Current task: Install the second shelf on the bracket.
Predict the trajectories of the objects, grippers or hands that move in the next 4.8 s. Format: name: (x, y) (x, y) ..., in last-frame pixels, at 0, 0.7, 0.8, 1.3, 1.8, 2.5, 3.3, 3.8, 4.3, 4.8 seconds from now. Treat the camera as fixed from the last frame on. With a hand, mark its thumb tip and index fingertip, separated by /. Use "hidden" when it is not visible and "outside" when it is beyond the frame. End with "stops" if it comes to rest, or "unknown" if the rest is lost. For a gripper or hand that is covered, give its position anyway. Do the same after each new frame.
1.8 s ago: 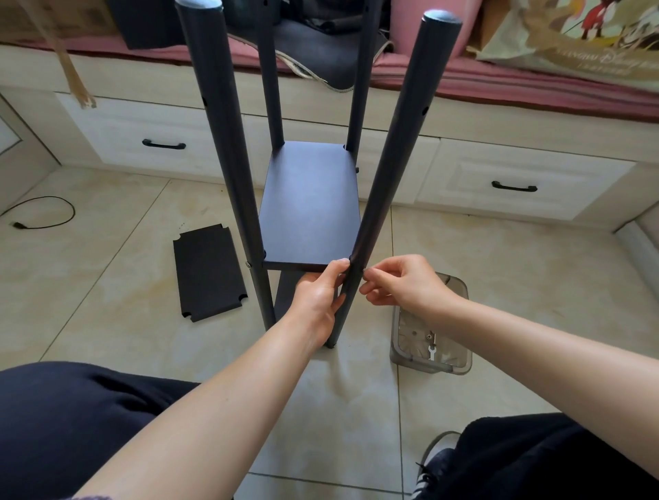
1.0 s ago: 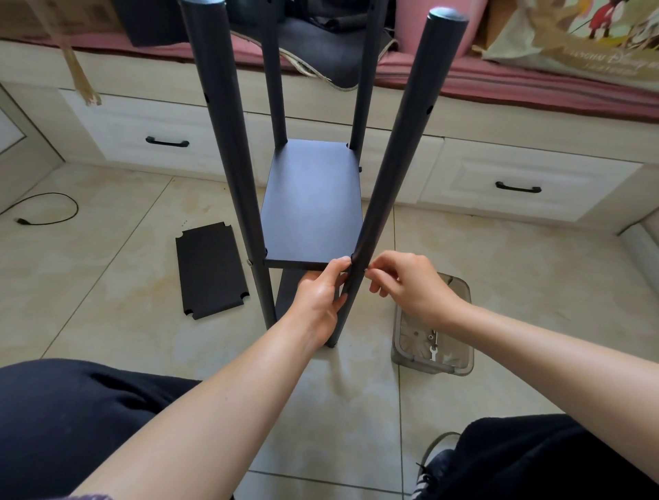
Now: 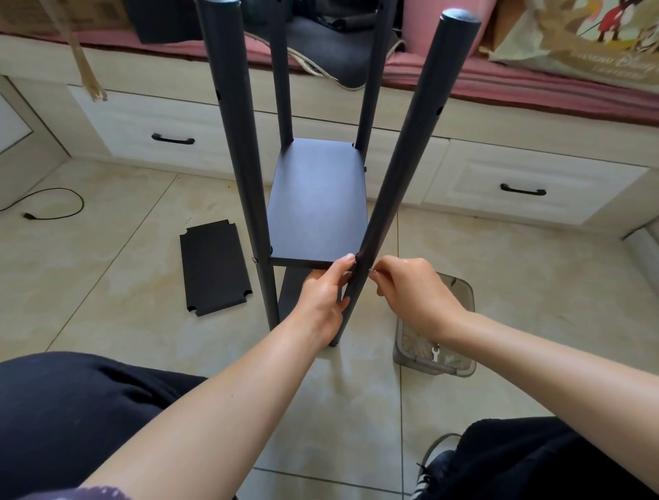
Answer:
black metal shelf rack: (317, 203) (314, 198) (315, 195) (315, 184) (315, 184) (313, 188) (307, 187) (303, 193) (303, 192) (321, 195)
silver bolt: (371, 271) (364, 263) (366, 259) (364, 241) hidden hidden hidden hidden hidden hidden
left hand: (352, 257)/(359, 258) (346, 245)/(355, 252) (346, 239)/(355, 247) (346, 220)/(352, 216) (344, 218)/(349, 210) (345, 223)/(347, 218) (362, 246)/(350, 202) (357, 251)/(343, 212) (353, 245)/(343, 222) (353, 256)/(355, 246)
right hand: (372, 268)/(379, 281) (368, 260)/(370, 282) (368, 255)/(370, 275) (365, 238)/(373, 257) (361, 238)/(372, 250) (353, 240)/(352, 205) (375, 233)/(357, 221) (345, 239)/(329, 250) (366, 228)/(354, 229) (446, 311)/(442, 313)

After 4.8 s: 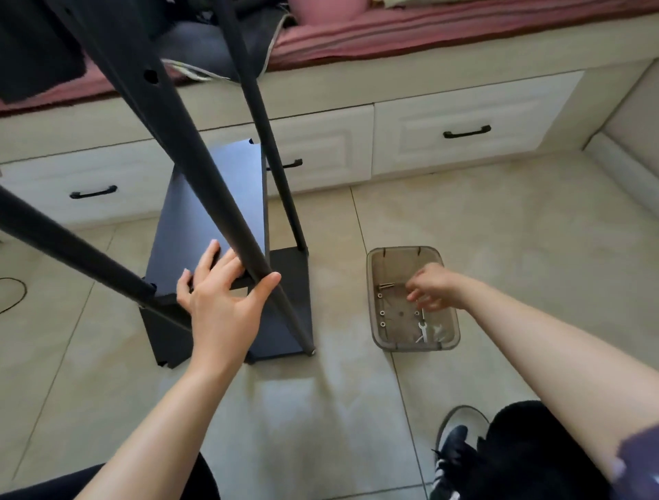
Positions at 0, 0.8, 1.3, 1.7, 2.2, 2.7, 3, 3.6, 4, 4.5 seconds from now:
black metal shelf rack: (211, 222) (235, 212) (204, 224) (135, 267) (82, 319) (122, 335) (137, 344) (145, 351) (142, 354) (144, 345)
left hand: (275, 274)/(271, 263) (289, 273)/(284, 248) (266, 267)/(257, 247) (186, 280)/(167, 278) (93, 352)/(78, 342) (137, 379)/(135, 378) (157, 389)/(151, 389) (163, 408)/(163, 414) (159, 407)/(147, 446) (170, 410)/(165, 354)
right hand: (413, 287)/(411, 290) (388, 322)/(387, 318) (396, 288)/(394, 287) (278, 290)/(284, 288) (235, 314)/(243, 313) (247, 324)/(257, 322) (250, 330)/(260, 331) (247, 340)/(259, 340) (248, 344)/(257, 344) (245, 343)/(256, 339)

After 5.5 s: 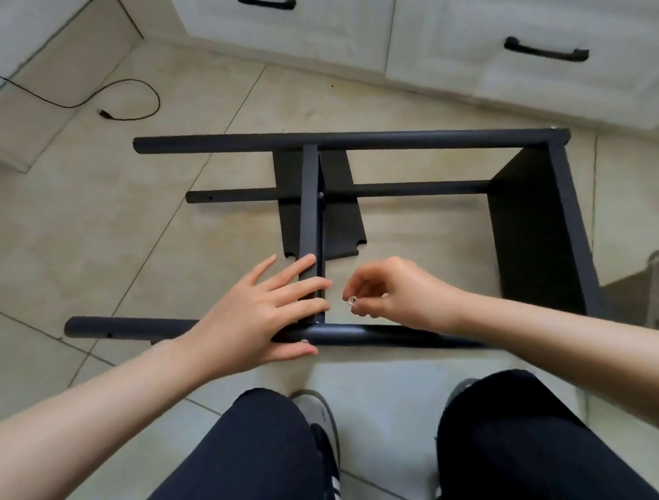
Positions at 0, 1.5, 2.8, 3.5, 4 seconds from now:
right hand: (351, 305)/(346, 300) (311, 325)/(316, 320) (312, 326)/(312, 331) (312, 327)/(315, 335) (314, 327)/(309, 330)

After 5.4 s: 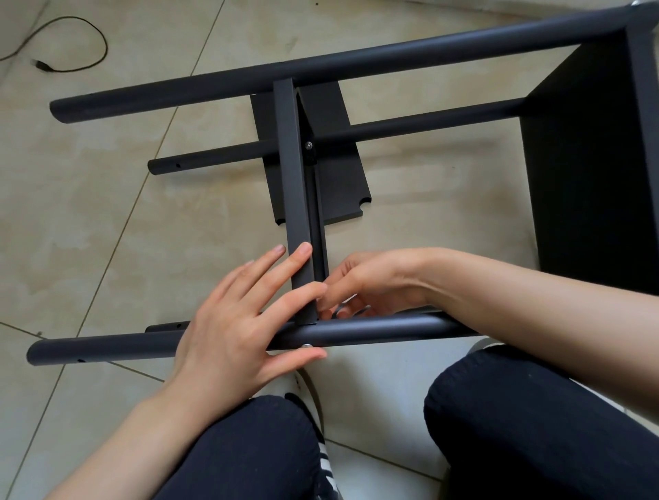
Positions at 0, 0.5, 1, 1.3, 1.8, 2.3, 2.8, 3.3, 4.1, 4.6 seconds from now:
left hand: (324, 342)/(316, 280) (324, 342)/(316, 280) (325, 342)/(317, 280) (325, 340)/(316, 281) (327, 340)/(316, 279) (326, 339)/(313, 279) (324, 346)/(318, 280) (324, 356)/(322, 279) (245, 349)/(253, 361) (232, 315)/(244, 313)
right hand: (315, 312)/(320, 317) (315, 314)/(321, 319) (313, 313)/(314, 319) (316, 313)/(321, 315) (316, 313)/(320, 317) (315, 315)/(324, 317) (315, 314)/(327, 316) (320, 312)/(326, 319) (330, 324)/(324, 317) (348, 333)/(335, 314)

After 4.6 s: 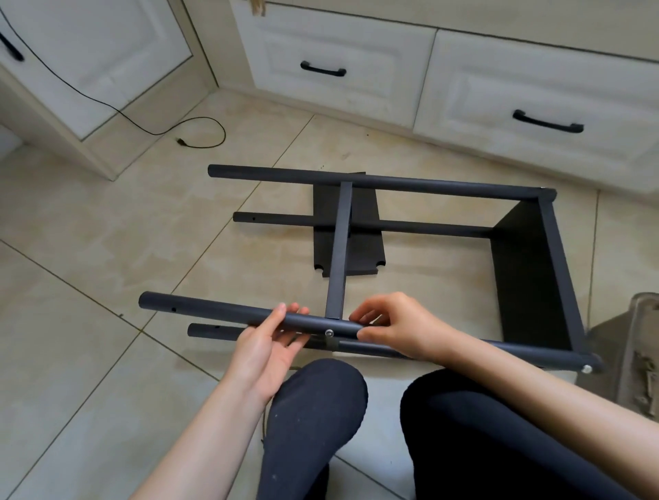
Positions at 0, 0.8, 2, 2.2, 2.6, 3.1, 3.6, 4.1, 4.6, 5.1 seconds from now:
black metal shelf rack: (340, 253) (399, 179) (524, 238) (545, 237) (606, 214) outside (648, 219) (608, 221) (610, 221) (627, 220)
silver bolt: (328, 334) (390, 232) (380, 357) (381, 336) hidden hidden hidden hidden hidden hidden
left hand: (286, 308)/(294, 308) (350, 147)/(345, 145) (422, 243)/(423, 256) (435, 209)/(429, 207) (547, 97)/(542, 62) (630, 94)/outside (533, 138)/(515, 109) (469, 168)/(440, 163) (657, 317)/(654, 259) outside
right hand: (357, 334)/(351, 322) (411, 252)/(410, 238) outside outside outside outside outside outside outside outside

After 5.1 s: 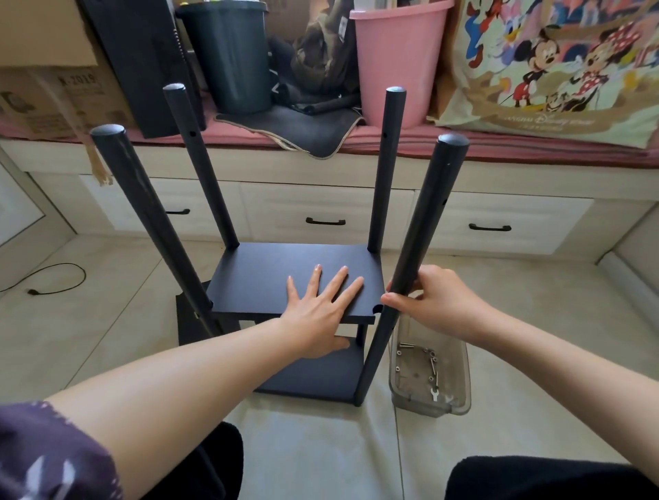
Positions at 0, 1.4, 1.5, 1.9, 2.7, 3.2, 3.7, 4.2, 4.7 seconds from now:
silver bolt: hidden (411, 343) (411, 343) (411, 343) (411, 342) (411, 342) (434, 348) (405, 353) (397, 353)
left hand: (349, 339)/(358, 275) (379, 320)/(352, 289) (380, 319)/(353, 290) (376, 318)/(354, 292) (378, 319)/(356, 294) (378, 318)/(357, 293) (384, 327)/(358, 292) (385, 337)/(362, 291) (345, 334)/(346, 344)
right hand: (378, 295)/(386, 292) (427, 343)/(423, 338) (427, 360)/(424, 356) (412, 356)/(411, 355) (414, 354)/(404, 347) (415, 357)/(413, 357) (430, 346)/(424, 338) (405, 357)/(399, 368) (403, 358)/(400, 369)

